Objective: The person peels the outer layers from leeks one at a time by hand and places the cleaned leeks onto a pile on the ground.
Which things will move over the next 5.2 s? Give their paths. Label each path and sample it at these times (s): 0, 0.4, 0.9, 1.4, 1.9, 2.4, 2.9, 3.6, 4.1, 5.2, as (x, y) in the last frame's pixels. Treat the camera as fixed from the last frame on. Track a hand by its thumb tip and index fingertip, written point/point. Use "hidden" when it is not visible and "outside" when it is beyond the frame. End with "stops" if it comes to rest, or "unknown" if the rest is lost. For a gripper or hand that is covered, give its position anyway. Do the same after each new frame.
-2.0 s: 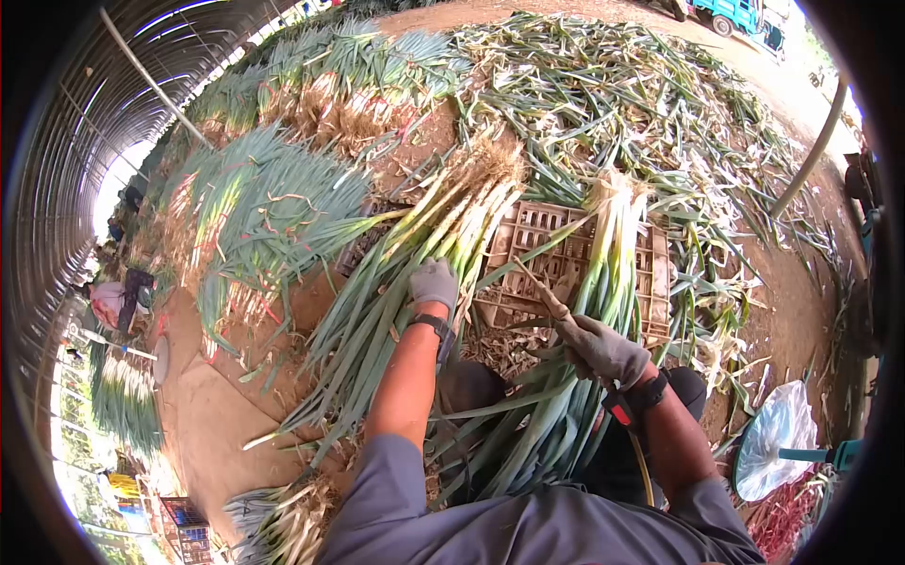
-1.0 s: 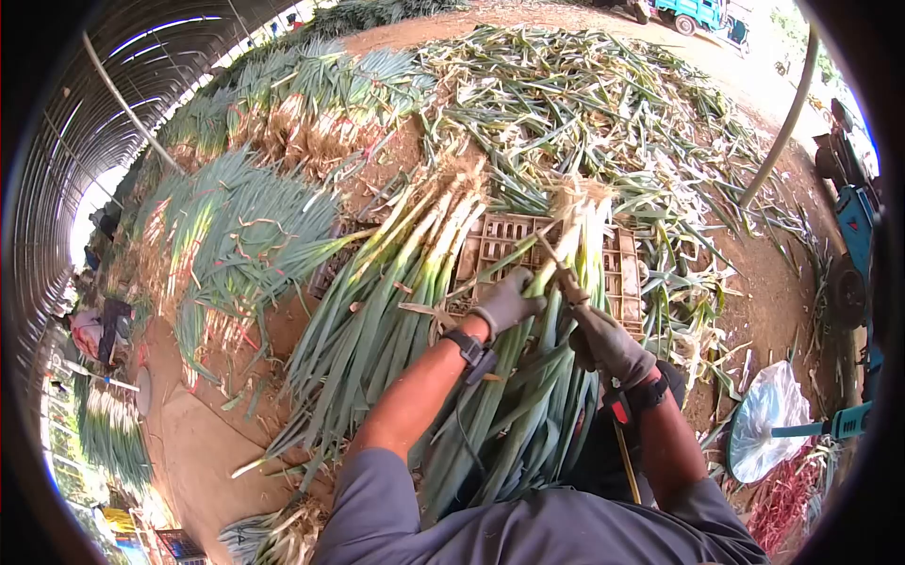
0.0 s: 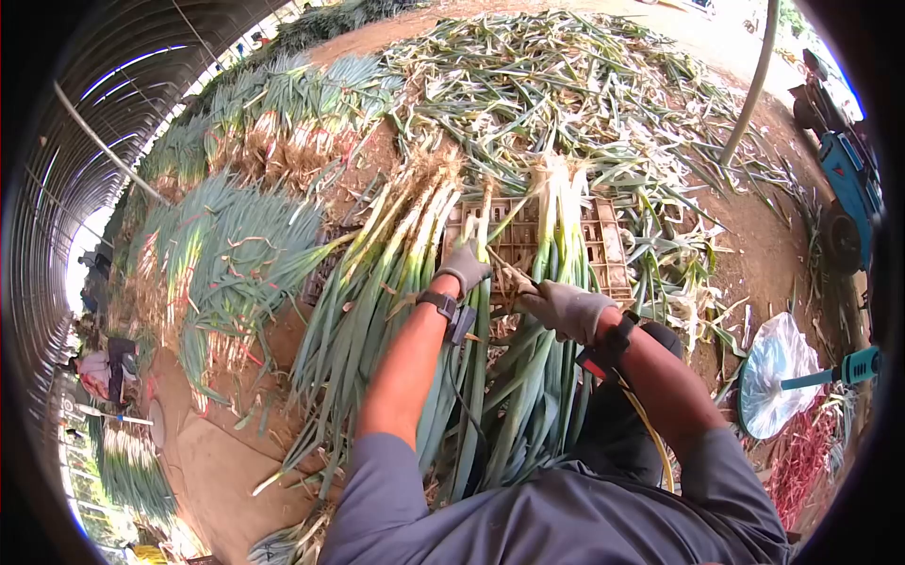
air blow gun with yellow hose: (523, 282) (520, 279) (510, 250) (508, 244) (609, 209) (557, 231) (489, 275) (482, 271) (502, 288) (507, 255)
small bunch of leeks: (478, 290) (477, 294) (479, 306) (478, 307) (517, 226) (544, 277) (544, 277) (544, 277) (544, 277) hidden
small bunch of leeks: hidden hidden hidden hidden hidden hidden (371, 289) (395, 285) (466, 280) (476, 288)
left hand: (487, 266)/(476, 245) (489, 271)/(476, 252) (487, 293)/(479, 273) (484, 299)/(481, 279) (539, 181)/(520, 159) (483, 253)/(485, 244) (372, 278)/(365, 274) (416, 273)/(409, 265) (470, 254)/(465, 246) (483, 267)/(479, 256)
right hand: (523, 296)/(540, 314) (515, 290)/(534, 308) (503, 254)/(513, 265) (499, 249)/(515, 265) (616, 215)/(601, 232) (565, 242)/(555, 264) (499, 285)/(503, 311) (488, 287)/(489, 304) (505, 307)/(520, 323) (503, 261)/(517, 283)

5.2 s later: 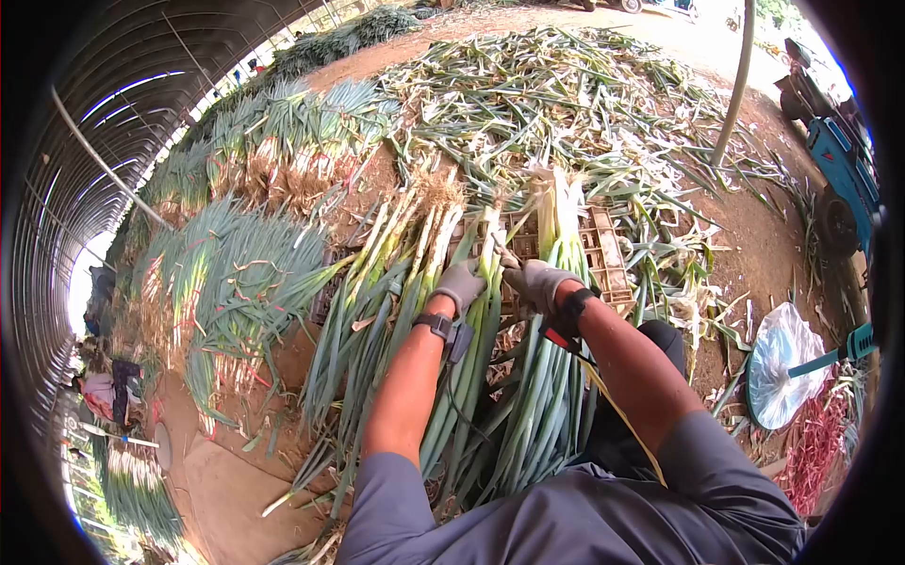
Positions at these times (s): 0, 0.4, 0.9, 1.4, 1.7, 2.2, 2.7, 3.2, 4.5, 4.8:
air blow gun with yellow hose: (511, 261) (503, 254) (498, 250) (517, 240) (546, 223) (606, 213) (488, 280) (493, 273) (512, 261) (507, 262)
small bunch of leeks: (482, 297) (477, 319) (466, 325) (466, 313) (484, 297) (535, 253) (523, 274) stops
small bunch of leeks: hidden hidden hidden hidden hidden hidden (408, 305) (408, 305) (437, 315) (435, 254)
left hand: (488, 276)/(483, 266) (479, 303)/(475, 290) (464, 318)/(466, 307) (461, 290)/(464, 280) (479, 269)/(483, 264) (532, 208)/(534, 206) (403, 299)/(400, 298) (413, 296)/(400, 292) (448, 321)/(439, 295) (449, 230)/(449, 207)
right hand: (507, 267)/(521, 288) (499, 264)/(509, 273) (488, 255)/(502, 271) (511, 244)/(527, 270) (544, 225)/(551, 255) (609, 216)/(603, 231) (492, 287)/(501, 311) (497, 272)/(503, 311) (514, 271)/(513, 297) (509, 270)/(511, 298)

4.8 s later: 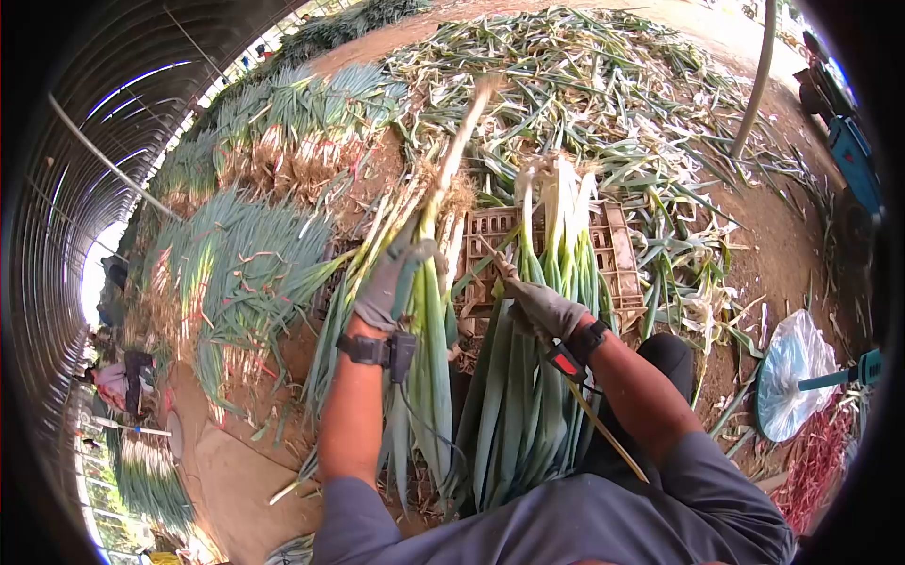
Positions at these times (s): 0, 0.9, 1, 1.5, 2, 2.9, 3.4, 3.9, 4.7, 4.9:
air blow gun with yellow hose: (506, 270) (504, 307) (503, 304) (506, 280) (507, 260) (517, 244) (612, 226) (490, 298) (482, 302) (482, 300)
small bunch of leeks: (421, 268) (457, 306) (459, 303) (462, 297) (471, 309) (463, 316) (522, 272) stops
small bunch of leeks: hidden hidden hidden hidden hidden hidden hidden (396, 321) (397, 276) (373, 216)
left hand: (433, 246)/(437, 216) (481, 296)/(465, 282) (481, 295)/(463, 278) (474, 278)/(467, 262) (485, 294)/(475, 272) (479, 308)/(466, 281) (550, 233)/(542, 217) (417, 318)/(406, 309) (422, 279)/(413, 263) (379, 202)/(368, 182)
right hand: (507, 280)/(510, 309) (512, 323)/(538, 336) (510, 318)/(533, 335) (506, 294)/(526, 315) (502, 269)/(526, 293) (515, 252)/(533, 278) (611, 234)/(607, 258) (488, 311)/(503, 328) (482, 312)/(495, 328) (480, 309)/(492, 331)

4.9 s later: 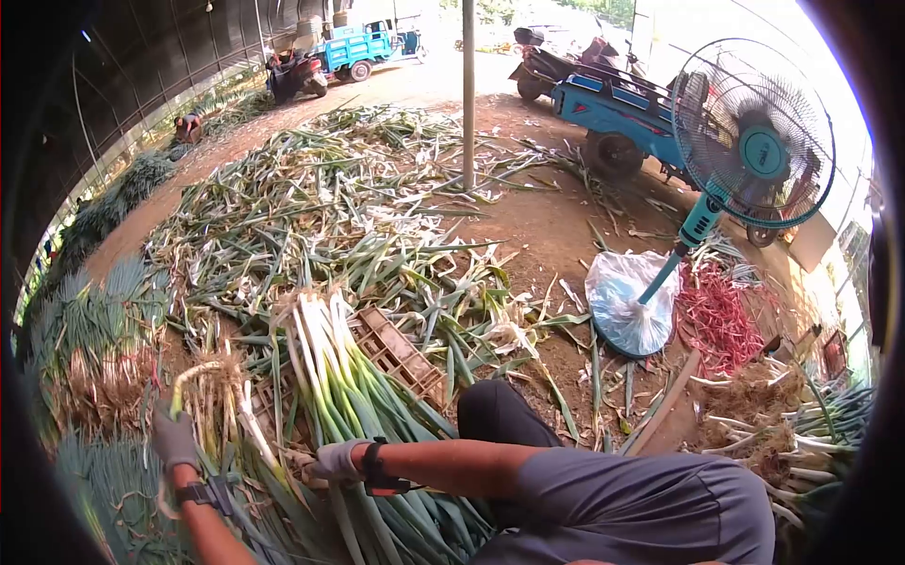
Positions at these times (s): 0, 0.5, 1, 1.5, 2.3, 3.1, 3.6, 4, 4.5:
air blow gun with yellow hose: (301, 460) (297, 456) (295, 456) (300, 426) (291, 428) (289, 411) (274, 404) (284, 405) (351, 357)
small bunch of leeks: (181, 431) (223, 466) (259, 457) (267, 431) (281, 449) (279, 454) (285, 468) (267, 468) (262, 422)
left hand: (178, 416)/(162, 400) (212, 435)/(205, 427) (266, 444)/(248, 435) (263, 405)/(253, 390) (283, 431)/(272, 422) (292, 436)/(268, 425) (302, 465)/(273, 445) (284, 458)/(250, 436) (252, 365)/(230, 351)
right hand: (304, 469)/(329, 480) (302, 467)/(329, 480) (300, 468)/(315, 474) (310, 435)/(333, 446) (298, 435)/(327, 439) (284, 419)/(312, 427) (266, 411)/(294, 423) (282, 412)/(317, 429) (355, 362)/(370, 390)

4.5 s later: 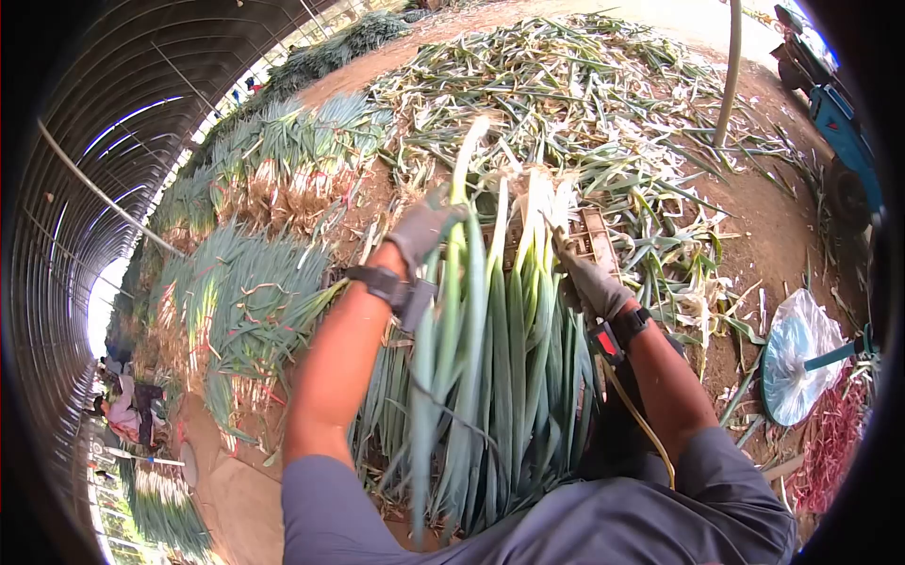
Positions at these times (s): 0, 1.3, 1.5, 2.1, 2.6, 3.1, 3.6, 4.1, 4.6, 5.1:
air blow gun with yellow hose: (563, 244) (481, 305) (491, 281) (479, 301) (482, 270) (473, 255) (475, 258) (471, 254) (472, 249) (544, 228)
small bunch of leeks: (455, 261) (440, 288) (440, 288) (440, 288) (440, 288) hidden hidden hidden hidden hidden
small bunch of leeks: hidden (364, 251) (376, 213) (441, 310) (454, 305) (455, 316) (461, 320) (457, 322) (444, 321) (465, 298)
left hand: (467, 208)/(447, 189) (360, 226)/(358, 209) (381, 168)/(372, 154) (448, 299)/(435, 284) (465, 290)/(458, 278) (465, 324)/(457, 300) (469, 335)/(450, 305) (462, 331)/(461, 314) (438, 332)/(448, 320) (457, 307)/(456, 278)
right hand: (565, 251)/(563, 284) (486, 314)/(497, 333) (495, 288)/(503, 316) (485, 311)/(509, 327) (476, 279)/(497, 294) (464, 260)/(493, 279) (468, 260)/(491, 272) (458, 259)/(482, 275) (462, 248)/(483, 276) (544, 230)/(537, 256)

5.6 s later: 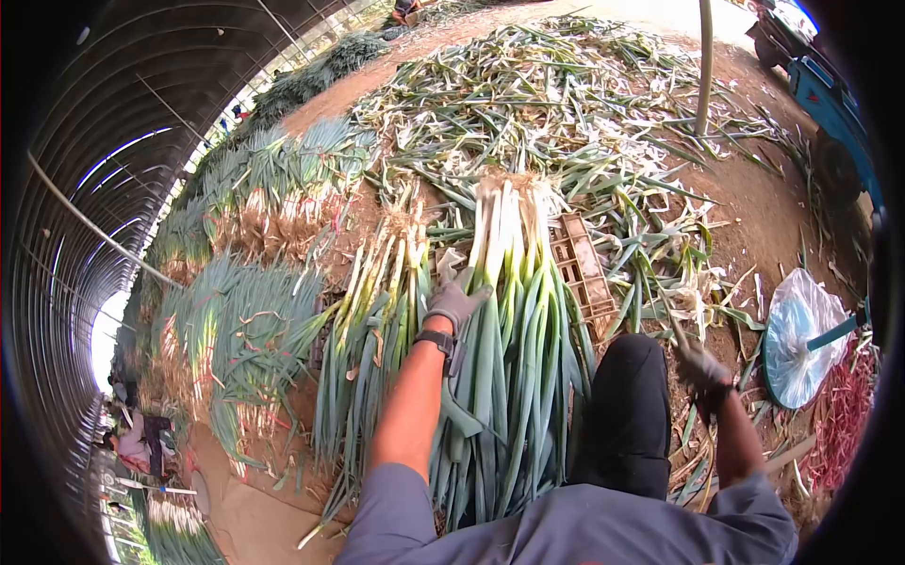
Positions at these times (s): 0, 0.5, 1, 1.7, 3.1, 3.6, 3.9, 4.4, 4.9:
small bunch of leeks: (478, 304) (484, 282) (446, 296) (426, 360) (436, 474) (459, 447) (441, 464) (444, 448) (366, 493)
left hand: (491, 291)/(468, 266) (498, 274)/(469, 244) (461, 282)/(449, 260) (427, 377)/(412, 306) (459, 483)/(435, 445) (470, 459)/(450, 422) (451, 473)/(434, 435) (457, 456)/(439, 417) (380, 479)/(355, 463)
right hand: (680, 352)/(675, 350) (661, 431)/(662, 433) (648, 435)/(659, 431) (481, 230)/(462, 234) (736, 155)/(725, 159) (528, 328)/(524, 309) (603, 241)/(627, 198) (583, 237)/(572, 246) (545, 246)/(537, 238)

